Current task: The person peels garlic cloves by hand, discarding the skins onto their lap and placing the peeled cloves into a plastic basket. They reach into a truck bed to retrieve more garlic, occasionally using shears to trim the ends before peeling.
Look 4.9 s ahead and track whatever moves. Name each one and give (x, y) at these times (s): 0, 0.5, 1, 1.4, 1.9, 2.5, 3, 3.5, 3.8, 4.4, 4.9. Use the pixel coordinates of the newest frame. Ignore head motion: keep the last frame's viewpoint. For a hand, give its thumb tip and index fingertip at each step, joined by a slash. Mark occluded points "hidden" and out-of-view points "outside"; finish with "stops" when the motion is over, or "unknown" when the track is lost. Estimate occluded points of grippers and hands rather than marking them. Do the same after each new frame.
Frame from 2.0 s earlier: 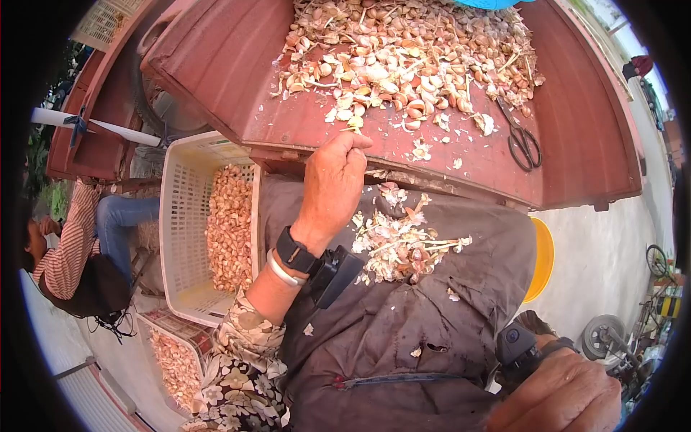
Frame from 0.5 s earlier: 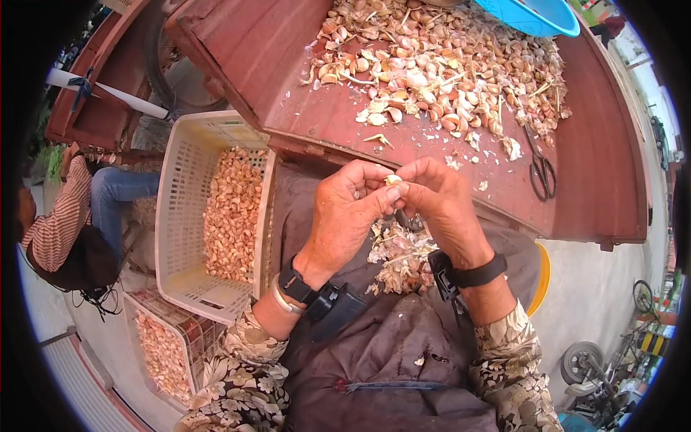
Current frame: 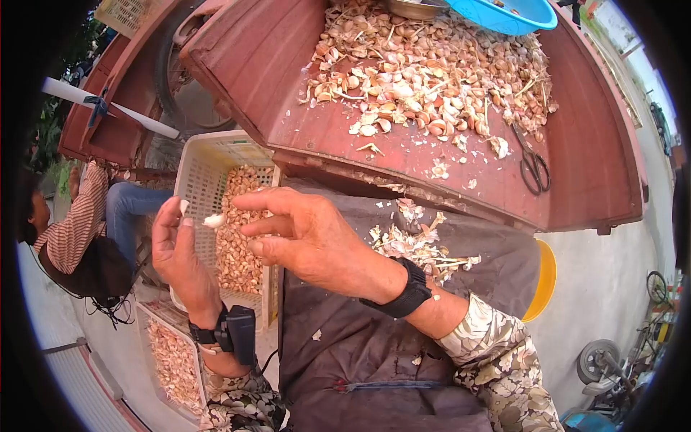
tan garlic clove: hidden hidden hidden hidden (438, 191) (380, 220) (177, 226) hidden hidden hidden hidden
slender garlic clove: hidden hidden hidden hidden hidden hidden hidden hidden (440, 117) (418, 126) (417, 152)
left hand: (182, 218)/(176, 200) (275, 182)/(280, 170) (441, 129)/(445, 123) (436, 123)/(438, 110) (447, 198)/(446, 192) (385, 224)/(396, 202) (165, 236)/(160, 223) (300, 166)/(305, 155) (387, 105)/(390, 100) (419, 132)/(419, 126) (405, 160)/(410, 149)
right hand: (262, 232)/(254, 211) (385, 142)/(384, 130) (598, 354)/(602, 338) (605, 351)/(611, 343) (442, 200)/(446, 183) (432, 195)/(411, 207) (202, 218)/(209, 204) (401, 122)/(406, 120) (442, 119)/(442, 114) (428, 129)/(426, 133) (431, 142)/(421, 157)

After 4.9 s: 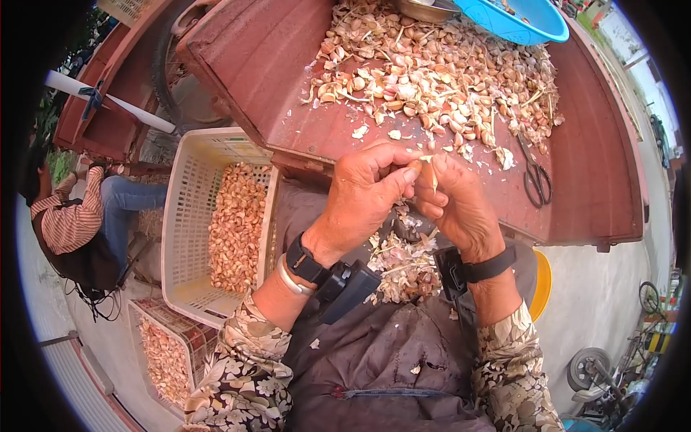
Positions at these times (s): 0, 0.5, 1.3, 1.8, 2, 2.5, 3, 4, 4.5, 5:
tan garlic clove: hidden (305, 239) (213, 262) hidden hidden hidden hidden hidden hidden hidden
left hand: (416, 173)/(420, 161) (301, 239)/(314, 225) (195, 251)/(212, 242) (347, 162)/(350, 154) (387, 114)/(380, 113) (414, 162)/(425, 149) outside (342, 154)/(336, 149) (371, 114)/(370, 105) (373, 114)/(373, 109)
right hand: (444, 156)/(432, 170) outside (405, 170)/(407, 165) (454, 149)/(445, 144) (471, 162)/(459, 150) (462, 176)/(454, 166) (390, 110)/(389, 103) (429, 228)/(426, 225) (469, 118)/(469, 118) (422, 119)/(431, 120)

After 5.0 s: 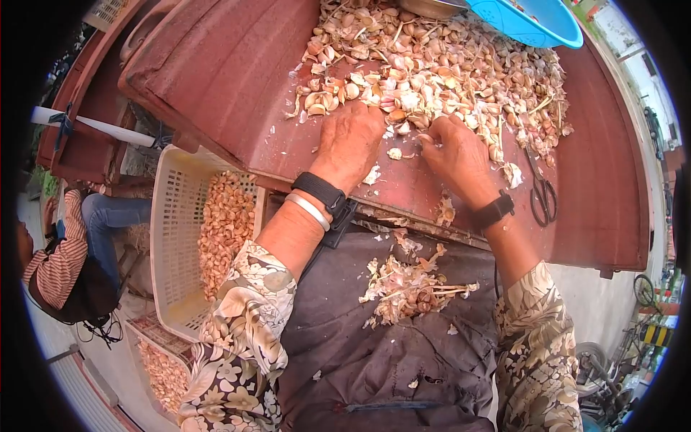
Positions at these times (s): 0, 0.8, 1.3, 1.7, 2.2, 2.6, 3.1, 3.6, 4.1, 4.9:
pinkish garlic clove: hidden (369, 149) (322, 248) (215, 248) hidden hidden hidden hidden hidden hidden
left hand: (370, 130)/(370, 124) (359, 120)/(379, 120) (316, 222)/(334, 215) (211, 248)/(216, 235) (399, 120)/(399, 110) (418, 120)/(421, 107) (215, 278)/(240, 270) (290, 257)/(286, 226) (437, 299)/(439, 274) outside
right hand: (426, 137)/(437, 136) (519, 338)/(502, 289) (434, 201)/(434, 190) (414, 144)/(418, 138) outside (588, 418)/(586, 410) (319, 310)/(311, 290) (426, 175)/(432, 168) (455, 281)/(446, 272) (453, 156)/(459, 149)

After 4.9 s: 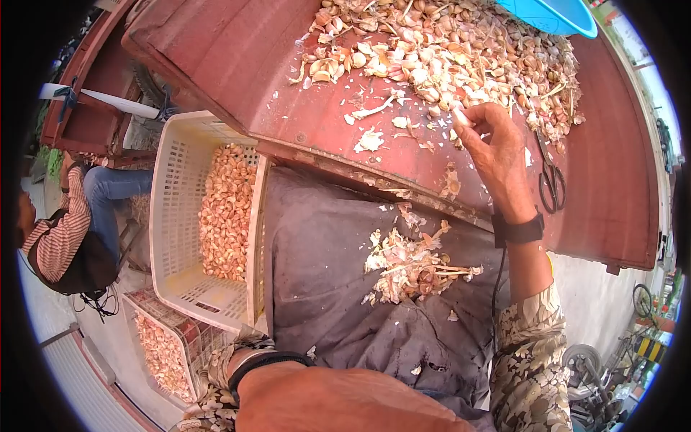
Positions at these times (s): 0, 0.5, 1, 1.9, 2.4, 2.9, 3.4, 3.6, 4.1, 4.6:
pale garlic clove: (459, 117) (414, 277) (402, 376) (120, 268) hidden hidden hidden hidden hidden hidden
cream garlic clove: hidden hidden hidden hidden hidden hidden (506, 138) (532, 215) hidden hidden
left hand: outside (402, 274)/(408, 241) (374, 376)/(409, 344) (109, 282)/(110, 259) (311, 204)/(312, 180) (483, 130)/(488, 122) (504, 140)/(504, 135) (522, 217)/(529, 199) outside unknown
right hand: (460, 126)/(467, 119) (414, 284)/(416, 261) (440, 120)/(439, 108) (376, 257)/(346, 217) outside outside (481, 413)/(467, 400) (571, 248)/(557, 229) (465, 147)/(466, 143) (488, 134)/(484, 127)

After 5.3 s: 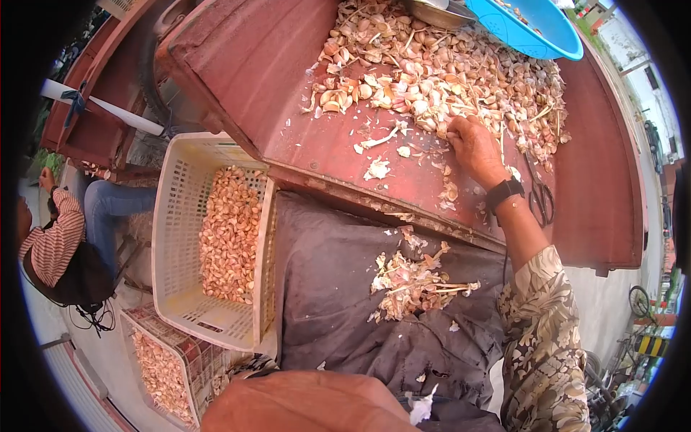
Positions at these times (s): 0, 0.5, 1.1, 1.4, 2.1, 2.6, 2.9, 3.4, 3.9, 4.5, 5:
plump garlic clove: hidden hidden hidden hidden hidden (310, 232) (273, 229) (218, 224) (175, 220) hidden hidden
left hand: outside (254, 277)/(256, 259) (423, 147)/(429, 138) (434, 130)/(432, 121) (415, 216)/(413, 194) (312, 247)/(318, 218) unknown
right hand: (453, 136)/(454, 131) (483, 172)/(471, 169) outside (609, 367)/(617, 342) (406, 204)/(425, 195) (385, 174)/(370, 195) (222, 258)/(221, 197) (465, 128)/(467, 115) (471, 118)/(466, 123) (473, 164)/(469, 166) (480, 184)/(473, 197)

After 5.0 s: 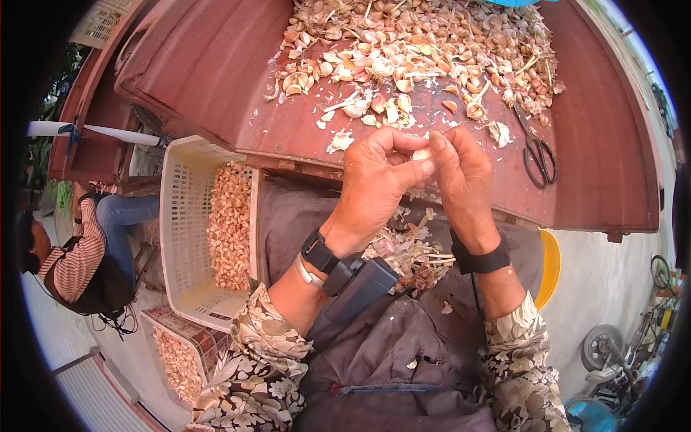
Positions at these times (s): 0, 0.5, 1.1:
tan garlic clove: (421, 156) (341, 200) hidden
left hand: (430, 162)/(427, 146) (348, 208)/(345, 190) (188, 256)/(176, 243)
right hand: (436, 137)/(433, 154) (358, 195)/(357, 202) (355, 140)/(357, 152)

